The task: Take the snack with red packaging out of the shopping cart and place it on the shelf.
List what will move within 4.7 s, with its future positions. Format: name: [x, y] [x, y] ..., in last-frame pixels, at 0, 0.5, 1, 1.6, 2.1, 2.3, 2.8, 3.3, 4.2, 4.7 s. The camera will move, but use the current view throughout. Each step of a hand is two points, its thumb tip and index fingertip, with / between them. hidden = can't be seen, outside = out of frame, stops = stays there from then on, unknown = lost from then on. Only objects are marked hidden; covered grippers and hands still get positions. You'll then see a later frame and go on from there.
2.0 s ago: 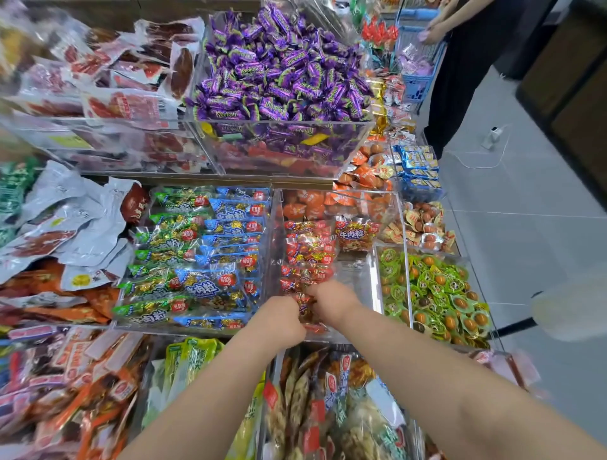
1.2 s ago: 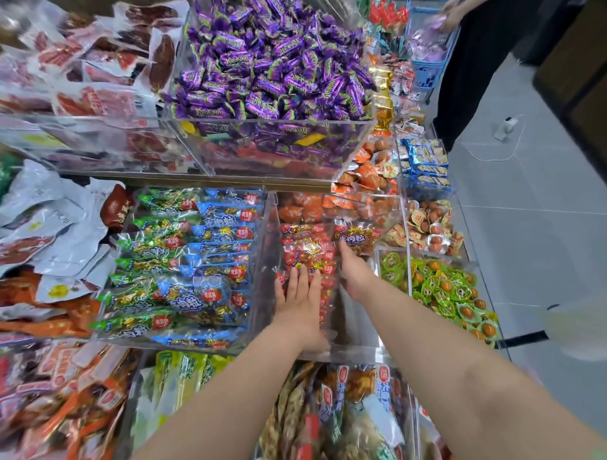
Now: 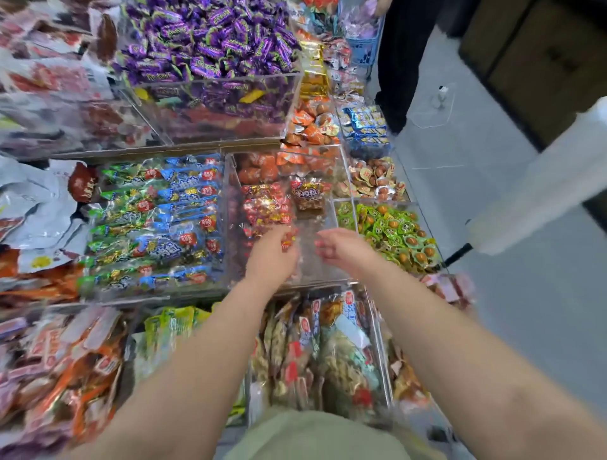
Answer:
left hand: [296, 241]/[292, 229] [332, 360]/[339, 373] outside outside outside outside/[511, 459] outside/[509, 458] outside outside outside
right hand: [321, 238]/[314, 240] [415, 391]/[417, 397] outside outside outside outside outside outside outside outside

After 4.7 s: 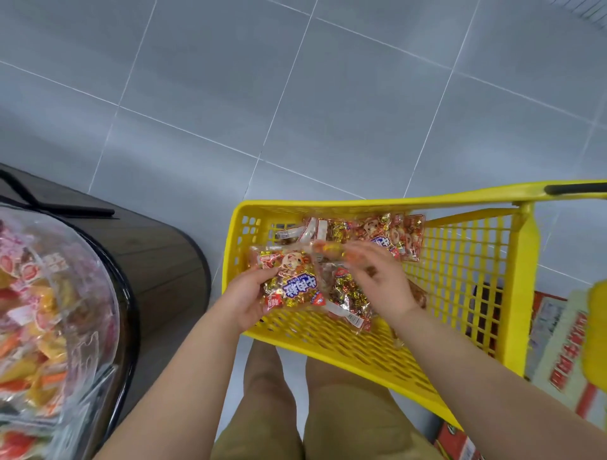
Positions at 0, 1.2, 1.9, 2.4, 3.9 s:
red beef cube snack packet: [339, 251] [293, 288] [105, 362] outside outside
red beef cube snack packet: [381, 234] [375, 239] [176, 296] outside outside
left hand: [280, 271]/[285, 266] [296, 272]/[286, 272] [79, 354]/[74, 346] outside outside
right hand: [345, 262]/[340, 244] [366, 245]/[388, 234] [192, 303]/[188, 281] outside outside

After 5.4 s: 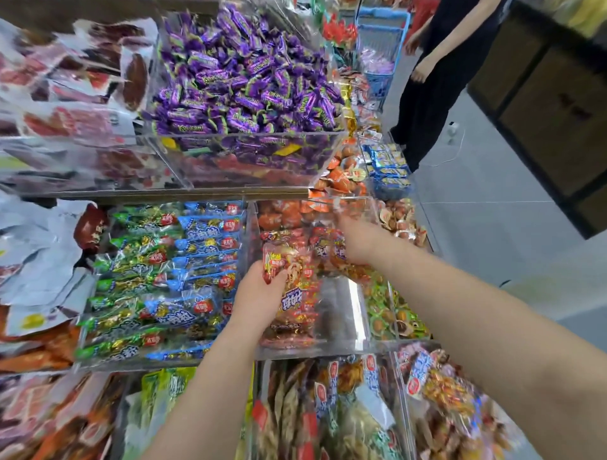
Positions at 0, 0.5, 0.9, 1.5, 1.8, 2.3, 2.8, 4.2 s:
red beef cube snack packet: hidden [287, 270] [285, 267] [306, 260] [326, 248] [339, 265] [327, 248] [359, 301]
red beef cube snack packet: [337, 251] [326, 245] [329, 242] hidden hidden hidden hidden hidden
left hand: [284, 265]/[280, 262] [280, 259]/[278, 256] [275, 257]/[275, 255] [290, 251]/[285, 252] [280, 252]/[265, 238] [258, 262]/[223, 217] [266, 253]/[223, 215] outside
right hand: [351, 245]/[342, 222] [339, 266]/[315, 230] [339, 266]/[313, 229] [320, 266]/[318, 265] [326, 258]/[333, 250] [353, 258]/[335, 241] [342, 271]/[326, 235] outside

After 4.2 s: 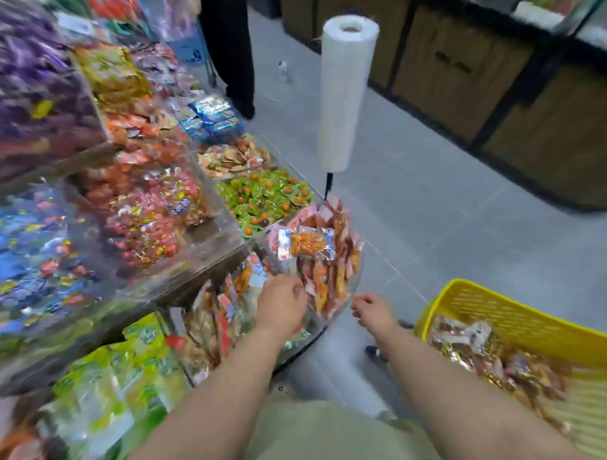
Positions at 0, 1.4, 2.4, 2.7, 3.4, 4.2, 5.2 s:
red beef cube snack packet: hidden [528, 388] [548, 385] [496, 369] [495, 364] hidden hidden
red beef cube snack packet: hidden hidden [595, 402] [539, 397] [560, 400] [503, 367] [468, 292]
red beef cube snack packet: hidden hidden hidden hidden hidden [529, 420] [507, 266]
left hand: [299, 296]/[301, 295] [470, 333]/[471, 341] [559, 373]/[538, 374] [499, 364]/[492, 361] [493, 352]/[491, 353] [503, 365]/[489, 355] [463, 280]/[443, 275]
right hand: [355, 305]/[353, 310] [577, 417]/[573, 414] [562, 383]/[550, 380] [535, 396]/[545, 405] [575, 401]/[571, 398] [543, 431]/[541, 434] [527, 265]/[511, 262]

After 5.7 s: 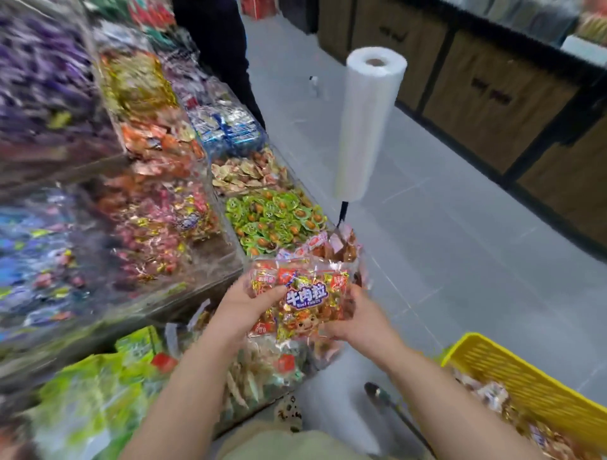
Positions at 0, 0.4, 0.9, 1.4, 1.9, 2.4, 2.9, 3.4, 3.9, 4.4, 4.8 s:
red beef cube snack packet: [266, 294] [195, 279] [149, 257] [92, 254] [97, 239] [97, 245] [112, 255] [117, 254] [120, 238] [139, 210] [176, 205]
red beef cube snack packet: [311, 302] [233, 287] [198, 270] [168, 199] [185, 222] [178, 209] [188, 217] [188, 213] [159, 204] hidden hidden
left hand: [286, 288]/[276, 277] [209, 262]/[200, 253] [173, 246]/[154, 242] [100, 240]/[86, 245] [105, 225]/[90, 228] [108, 229]/[98, 236] [115, 239]/[102, 241] [120, 239]/[109, 243] [97, 216]/[101, 234] [103, 212]/[99, 217] [87, 224]/[83, 219]
right hand: [318, 329]/[327, 288] [230, 252]/[234, 250] [173, 247]/[197, 244] [135, 170]/[150, 168] [178, 205]/[168, 205] [160, 199]/[144, 190] [202, 224]/[172, 212] [201, 225]/[169, 198] [151, 201]/[160, 205] [147, 214]/[162, 207] [185, 197]/[186, 197]

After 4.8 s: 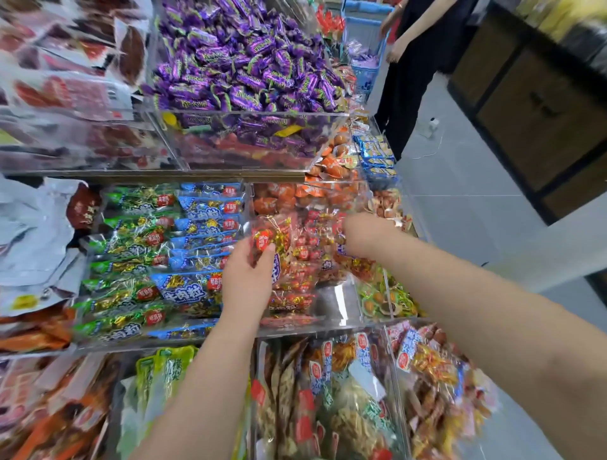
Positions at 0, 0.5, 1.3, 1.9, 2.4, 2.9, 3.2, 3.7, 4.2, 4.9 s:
red beef cube snack packet: [275, 248] [273, 250] [273, 251] [291, 274] [334, 259] [335, 266] [337, 278] [333, 271] stops
red beef cube snack packet: [346, 248] [330, 261] [327, 248] [335, 261] hidden hidden hidden hidden hidden hidden
left hand: [271, 242]/[267, 235] [265, 245]/[267, 237] [269, 248]/[271, 237] [286, 263]/[282, 252] [282, 270]/[272, 249] [260, 271]/[234, 235] [258, 264]/[234, 236] [226, 295]/[212, 287] [249, 301]/[224, 279] [252, 265]/[232, 237]
right hand: [351, 240]/[348, 237] [338, 261]/[314, 251] [330, 273]/[316, 230] [322, 242]/[312, 202] [341, 253]/[342, 232] [353, 258]/[342, 254] [351, 276]/[332, 249] [351, 280]/[329, 263] [346, 283]/[333, 266] [350, 280]/[325, 240]

